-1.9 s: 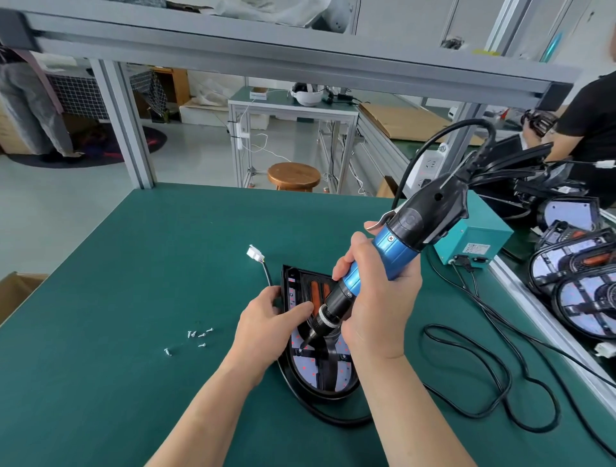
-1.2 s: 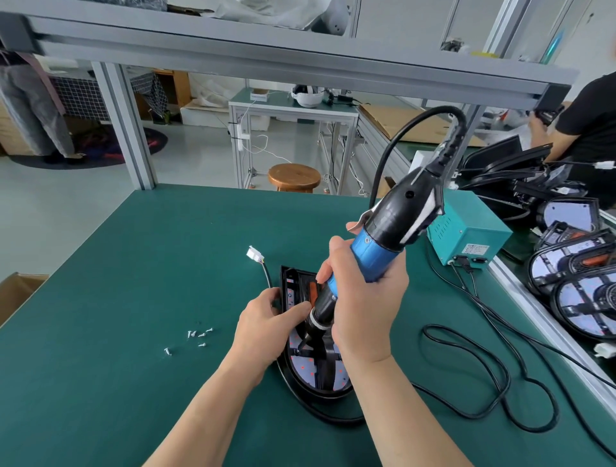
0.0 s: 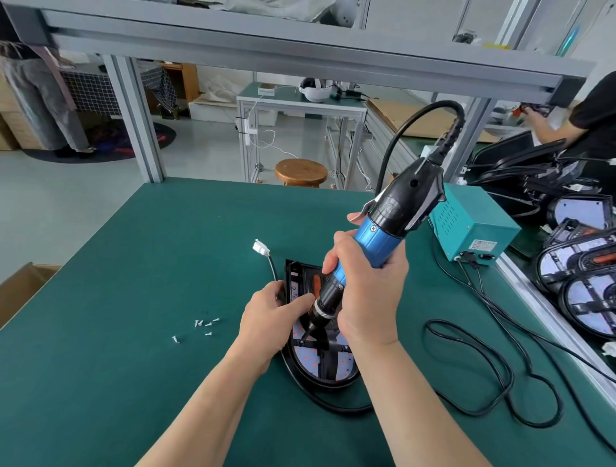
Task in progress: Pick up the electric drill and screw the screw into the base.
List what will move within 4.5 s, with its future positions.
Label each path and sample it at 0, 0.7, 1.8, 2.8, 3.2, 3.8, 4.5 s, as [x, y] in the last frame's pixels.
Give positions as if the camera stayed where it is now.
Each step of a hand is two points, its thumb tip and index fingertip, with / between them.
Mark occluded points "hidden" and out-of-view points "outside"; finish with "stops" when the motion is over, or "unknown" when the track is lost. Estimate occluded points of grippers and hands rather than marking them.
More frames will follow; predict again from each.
blue and black electric screwdriver: [373, 243] [359, 239] [433, 241] [432, 243] [442, 241] [438, 244] [410, 255]
small silver screw: hidden hidden hidden hidden [315, 312] [314, 300] [314, 292]
left hand: [315, 296]/[310, 294] [316, 299]/[311, 303] [209, 309]/[214, 306] [282, 294]/[280, 295] [313, 313]/[310, 304] [311, 314]/[310, 307] [314, 307]/[310, 291]
right hand: [338, 237]/[351, 222] [319, 239]/[334, 233] [403, 221]/[416, 214] [407, 216]/[418, 215] [419, 213]/[432, 214] [418, 217]/[428, 222] [395, 227]/[402, 235]

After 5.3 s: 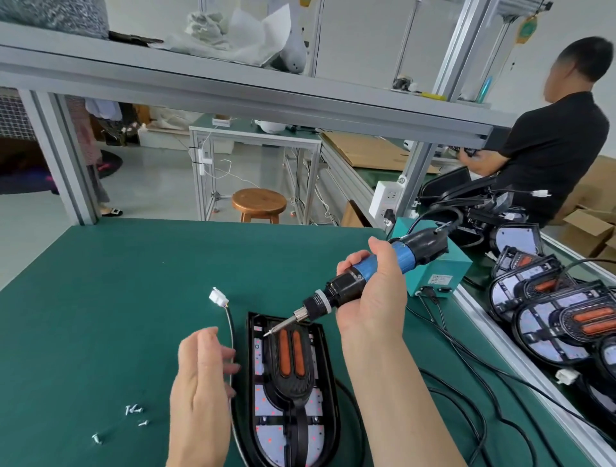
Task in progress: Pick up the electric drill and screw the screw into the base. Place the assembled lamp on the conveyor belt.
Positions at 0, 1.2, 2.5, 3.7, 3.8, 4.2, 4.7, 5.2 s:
blue and black electric screwdriver: [377, 267] [340, 239] [320, 229] [350, 302] [345, 309] [355, 319] stops
black lamp with orange strips and cable: [292, 387] [296, 385] [294, 386] [298, 383] [298, 384] [296, 383] [362, 348] [609, 270]
left hand: [205, 339]/[225, 326] [293, 373]/[278, 336] [292, 371]/[286, 340] [289, 362]/[259, 361] [288, 361]/[259, 362] [290, 365]/[265, 358] [318, 329]/[348, 326] [371, 387]/[375, 393]
right hand: [361, 239]/[369, 245] [313, 225]/[327, 225] [289, 215]/[304, 211] [346, 322]/[361, 294] [352, 323]/[358, 290] [325, 360]/[335, 387] [365, 351]/[353, 325] [596, 271]/[609, 273]

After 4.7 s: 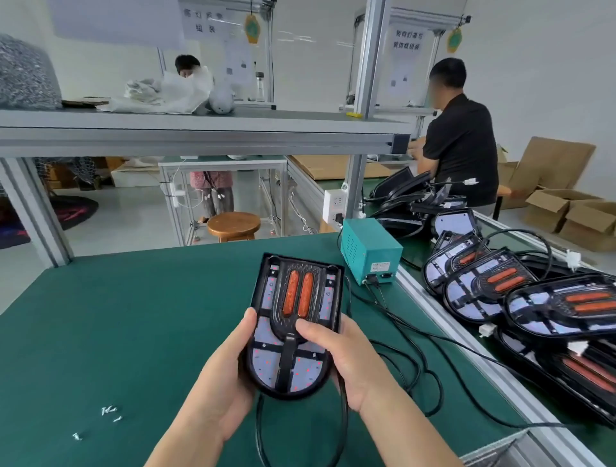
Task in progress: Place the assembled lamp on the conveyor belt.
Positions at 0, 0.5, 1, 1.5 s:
black lamp with orange strips and cable: [294, 324] [487, 235] [577, 249] [562, 251]
left hand: [258, 314]/[287, 310] [316, 359]/[319, 364] [322, 365]/[326, 370] [323, 367]/[327, 367]
right hand: [295, 325]/[290, 308] [476, 238]/[497, 239] [574, 242]/[602, 268] [574, 251]/[610, 254]

